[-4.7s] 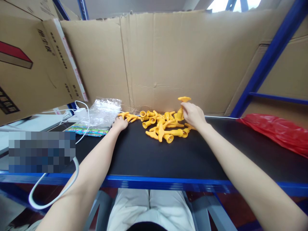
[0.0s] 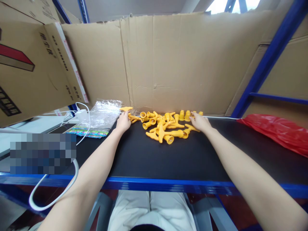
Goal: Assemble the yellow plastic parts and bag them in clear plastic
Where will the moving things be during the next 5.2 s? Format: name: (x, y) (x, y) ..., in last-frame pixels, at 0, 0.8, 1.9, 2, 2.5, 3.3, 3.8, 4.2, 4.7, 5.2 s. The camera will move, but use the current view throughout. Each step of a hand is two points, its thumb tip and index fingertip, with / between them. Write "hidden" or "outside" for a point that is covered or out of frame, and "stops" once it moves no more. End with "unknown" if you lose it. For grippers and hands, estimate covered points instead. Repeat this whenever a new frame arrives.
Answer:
yellow T-handle corkscrew: (127, 110) (128, 116) stops
yellow plastic corkscrew sleeve: (193, 116) (187, 115) hidden hidden hidden hidden hidden hidden hidden hidden
yellow T-handle corkscrew: (192, 128) (192, 128) (155, 116) (154, 117) (153, 118) (154, 118) (152, 120) (152, 123) (151, 125) (151, 126)
yellow plastic corkscrew sleeve: (185, 134) (185, 134) (165, 120) (165, 120) (165, 120) stops
left hand: (128, 119)/(130, 112) (129, 121)/(130, 118) (157, 122)/(158, 115) (155, 121)/(156, 116) (153, 121)/(153, 116) (153, 122)/(153, 116) (154, 122)/(153, 122) (155, 124)/(153, 126) (154, 124)/(154, 127) (154, 125)/(154, 129)
right hand: (190, 117)/(191, 113) (184, 118)/(186, 122) (162, 120)/(162, 121) (161, 120)/(162, 120) (163, 119)/(164, 118) (167, 121)/(162, 118) (168, 116)/(162, 116) stops

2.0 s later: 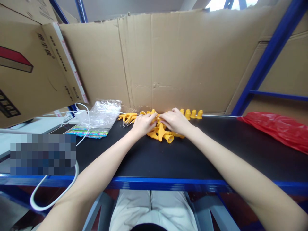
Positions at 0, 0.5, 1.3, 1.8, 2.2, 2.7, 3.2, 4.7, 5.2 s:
yellow T-handle corkscrew: (154, 116) (153, 117) (153, 117) (152, 119) (151, 123) (150, 124) (151, 125) (130, 109) (130, 114)
yellow plastic corkscrew sleeve: (165, 119) (165, 119) (165, 118) (165, 116) (166, 116) (166, 116) (166, 117) (196, 119) (195, 118)
left hand: (155, 121)/(155, 115) (153, 121)/(153, 116) (153, 121)/(153, 115) (154, 121)/(153, 121) (155, 123)/(153, 125) (154, 123)/(154, 127) (154, 124)/(153, 128) (135, 115)/(135, 109) (131, 122)/(134, 114)
right hand: (161, 120)/(161, 119) (163, 118)/(164, 117) (167, 120)/(162, 117) (168, 115)/(162, 115) (166, 114)/(162, 115) (167, 114)/(163, 115) (168, 115)/(163, 115) (193, 123)/(192, 123) (193, 123)/(192, 122)

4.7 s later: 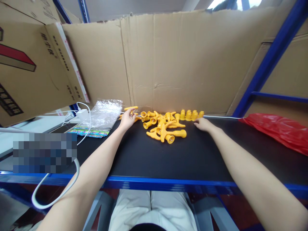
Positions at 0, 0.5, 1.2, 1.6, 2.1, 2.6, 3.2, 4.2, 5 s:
yellow T-handle corkscrew: (164, 132) (164, 132) (164, 132) (164, 132) (164, 132) (162, 124) (159, 121) (153, 118) (145, 113)
yellow plastic corkscrew sleeve: (181, 133) (181, 133) (181, 133) (181, 133) (181, 133) (179, 134) (171, 124) (168, 119) (187, 111)
left hand: (136, 115)/(136, 109) (132, 122)/(135, 114) unknown
right hand: (194, 123)/(193, 123) (194, 123)/(193, 123) (194, 124)/(193, 124) (194, 124)/(194, 124) (172, 124)/(174, 126) (164, 128)/(169, 129) (163, 123)/(165, 125) (169, 120)/(166, 117) (186, 112)/(185, 109)

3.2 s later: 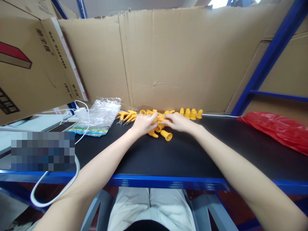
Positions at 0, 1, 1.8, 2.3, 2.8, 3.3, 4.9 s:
yellow T-handle corkscrew: (158, 119) (152, 117) (144, 111) (131, 107) (127, 108) (129, 112) (130, 114)
yellow plastic corkscrew sleeve: (169, 123) (167, 117) (186, 110) (199, 118) (202, 116) stops
left hand: (156, 122)/(157, 115) (153, 120)/(152, 113) (142, 115)/(141, 112) (133, 113)/(135, 108) (131, 115)/(131, 108) (132, 114)/(133, 112) (131, 116)/(132, 114)
right hand: (162, 122)/(164, 123) (168, 119)/(165, 115) (185, 111)/(184, 108) (196, 117)/(198, 115) (203, 119)/(205, 114) (201, 124)/(200, 122) unknown

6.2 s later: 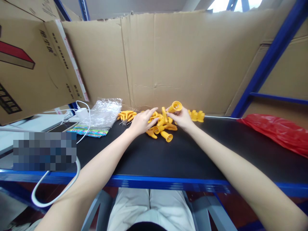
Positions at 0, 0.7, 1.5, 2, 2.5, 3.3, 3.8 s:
yellow T-handle corkscrew: (165, 115) (149, 116) (149, 119) (151, 118) (151, 120) (151, 124) (151, 125)
yellow plastic corkscrew sleeve: (176, 107) (167, 119) (164, 118) stops
left hand: (157, 119)/(157, 108) (150, 119)/(150, 115) (150, 123)/(149, 120) (151, 122)/(151, 118) (151, 124)/(149, 123) (154, 127)/(150, 128) (155, 126)/(152, 131)
right hand: (166, 113)/(169, 110) (163, 120)/(162, 117) (164, 120)/(162, 117) (164, 120)/(161, 116) (164, 120)/(161, 117) (167, 115)/(162, 117) (167, 115)/(162, 115)

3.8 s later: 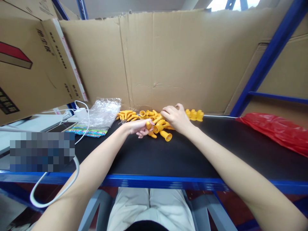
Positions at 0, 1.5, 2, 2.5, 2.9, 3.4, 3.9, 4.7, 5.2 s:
yellow T-handle corkscrew: (150, 124) (124, 108) (124, 109) (131, 111) (131, 112) (131, 114) (131, 114) hidden hidden
yellow plastic corkscrew sleeve: (163, 116) (183, 118) (182, 116) (182, 116) (182, 116) (182, 116) (182, 116) hidden hidden
yellow T-handle corkscrew: hidden (170, 118) (170, 118) (170, 118) (170, 118) (170, 118) (170, 118) (149, 112) (146, 114)
yellow plastic corkscrew sleeve: hidden (177, 121) (177, 121) (177, 121) (177, 121) (177, 121) (177, 120) (164, 113) (163, 116)
left hand: (154, 125)/(151, 131) (134, 116)/(131, 106) (129, 114)/(131, 109) (132, 122)/(136, 116) (131, 120)/(133, 118) (132, 120)/(132, 120) (135, 123)/(135, 120) (150, 117)/(152, 106) (147, 117)/(147, 111)
right hand: (166, 115)/(161, 115) (185, 123)/(187, 123) (185, 122)/(185, 123) (185, 122)/(185, 122) (185, 122)/(185, 123) (184, 117)/(185, 118) (175, 123)/(178, 119) (168, 117)/(165, 116) (164, 120)/(162, 118)

